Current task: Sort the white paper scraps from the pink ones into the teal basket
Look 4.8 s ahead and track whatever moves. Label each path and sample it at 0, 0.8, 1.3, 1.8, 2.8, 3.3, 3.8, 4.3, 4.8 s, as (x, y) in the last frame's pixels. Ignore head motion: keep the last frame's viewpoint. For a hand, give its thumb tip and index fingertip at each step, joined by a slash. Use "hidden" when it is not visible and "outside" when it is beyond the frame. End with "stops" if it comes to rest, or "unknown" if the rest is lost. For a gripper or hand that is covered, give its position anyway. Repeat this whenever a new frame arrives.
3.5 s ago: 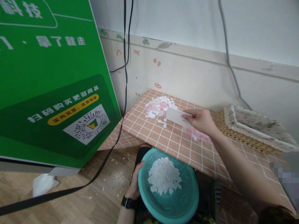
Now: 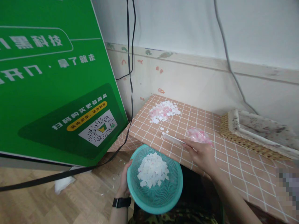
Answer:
teal plastic basket: (155, 179) (155, 180) (156, 182) (157, 183) (157, 184) (156, 182) (155, 175) (155, 173) (152, 172)
white scraper card: (174, 141) (171, 131) (170, 132) (171, 130) (172, 132) (178, 132) (172, 144) (168, 143) (162, 140)
small bunch of white paper scraps: (164, 133) (168, 132) (168, 134) (168, 135) (168, 134) (166, 135) (163, 140) hidden hidden
right hand: (187, 145)/(180, 140) (180, 135)/(175, 130) (180, 138)/(173, 132) (181, 135)/(175, 130) (182, 134)/(177, 131) (187, 137)/(183, 133) (185, 151)/(177, 144) (178, 152)/(172, 146) (175, 144)/(170, 139)

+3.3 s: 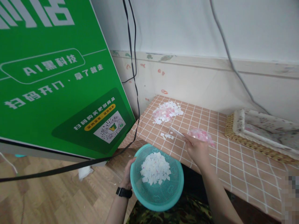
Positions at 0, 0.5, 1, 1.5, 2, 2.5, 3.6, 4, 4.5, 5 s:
teal plastic basket: (157, 177) (157, 171) (156, 169) (154, 168) (153, 170) (154, 171) (153, 172) (153, 173) (155, 174) (156, 175)
white scraper card: (178, 133) (171, 144) (167, 143) (162, 140) (165, 125) (163, 127) (165, 125) (168, 128) (176, 132) (181, 134)
small bunch of white paper scraps: hidden hidden hidden (157, 122) (156, 126) (156, 129) (159, 131) (158, 131) (160, 132) (165, 133)
right hand: (186, 139)/(183, 134) (183, 151)/(176, 145) (177, 152)/(171, 146) (174, 145)/(169, 140) (172, 127)/(168, 123) (171, 129)/(167, 126) (170, 122)/(168, 119) (174, 126)/(173, 122) (182, 130)/(182, 127) (187, 134)/(188, 131)

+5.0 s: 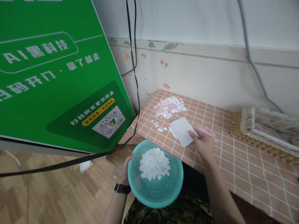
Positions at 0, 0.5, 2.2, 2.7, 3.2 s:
teal plastic basket: (156, 174) (160, 177) (160, 169) (158, 169) (157, 168)
white scraper card: (183, 131) (190, 140) (176, 144) (183, 132) (174, 131)
small bunch of white paper scraps: (166, 130) (170, 133) (164, 145) (163, 130) (162, 132)
left hand: (134, 155)/(137, 157) (138, 156)/(142, 157) (140, 149)/(144, 151) unknown
right hand: (191, 132)/(191, 128) (198, 141)/(197, 135) (185, 144)/(180, 138) (191, 132)/(190, 128) (182, 129)/(180, 125)

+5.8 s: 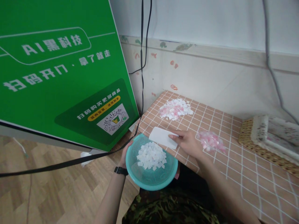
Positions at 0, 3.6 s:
teal plastic basket: (151, 162) (174, 179)
white scraper card: (164, 138) (210, 132)
left hand: (132, 139)/(135, 137) (155, 156)/(158, 158)
right hand: (173, 134)/(169, 131) (221, 133)/(220, 129)

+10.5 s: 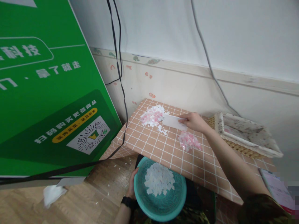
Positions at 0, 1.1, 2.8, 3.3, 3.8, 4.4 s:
teal plastic basket: (160, 188) (160, 188) (160, 188) (154, 188) (150, 188) (150, 187)
white scraper card: (174, 122) (169, 125) (172, 123) (177, 136) (168, 132) (164, 144)
small bunch of white paper scraps: (162, 130) (164, 131) (164, 133) (164, 133) (160, 135) (156, 146)
left hand: (138, 169)/(142, 168) (139, 169)/(142, 168) (139, 169)/(142, 168) (133, 172)/(137, 171) (127, 170)/(131, 169) (126, 168)/(130, 168)
right hand: (182, 120)/(177, 119) (175, 121)/(170, 121) (180, 121)/(175, 120) (183, 137)/(179, 134) (178, 140)/(174, 135) (175, 152)/(168, 146)

